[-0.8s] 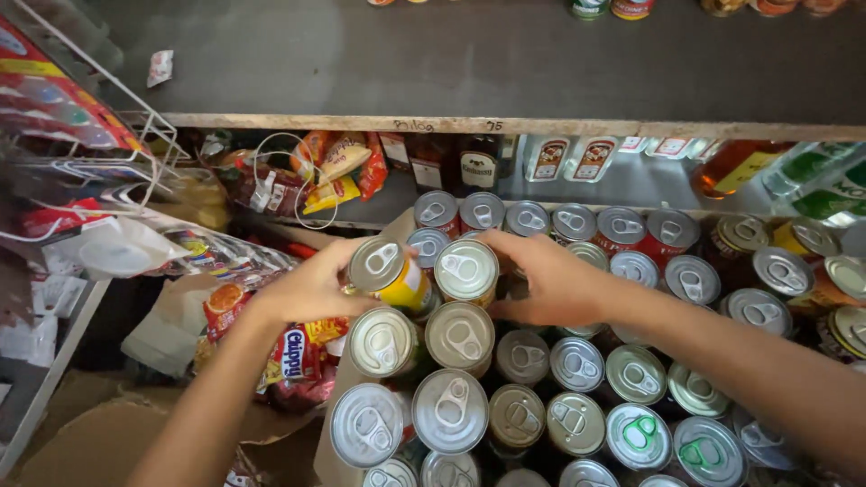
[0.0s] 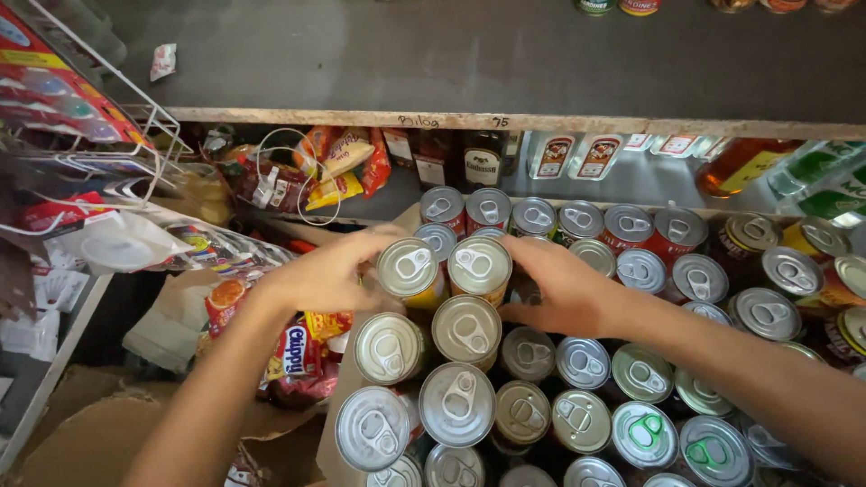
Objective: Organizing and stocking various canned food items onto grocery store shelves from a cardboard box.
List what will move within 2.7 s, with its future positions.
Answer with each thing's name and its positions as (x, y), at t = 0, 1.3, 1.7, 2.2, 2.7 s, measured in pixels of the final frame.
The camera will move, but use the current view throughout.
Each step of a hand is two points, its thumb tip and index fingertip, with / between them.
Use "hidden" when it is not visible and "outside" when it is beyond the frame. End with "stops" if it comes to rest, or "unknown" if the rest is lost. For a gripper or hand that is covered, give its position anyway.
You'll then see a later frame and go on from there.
green 555 sardine can: (594, 5) outside outside (637, 159) outside
green 555 sardine can: hidden outside outside (731, 209) (627, 427)
left hand: (397, 313)/(429, 264) outside outside (615, 186)/(584, 128) outside/(542, 414)
right hand: (501, 318)/(485, 259) outside (691, 6)/outside (728, 244)/(764, 150) (624, 471)/(612, 376)

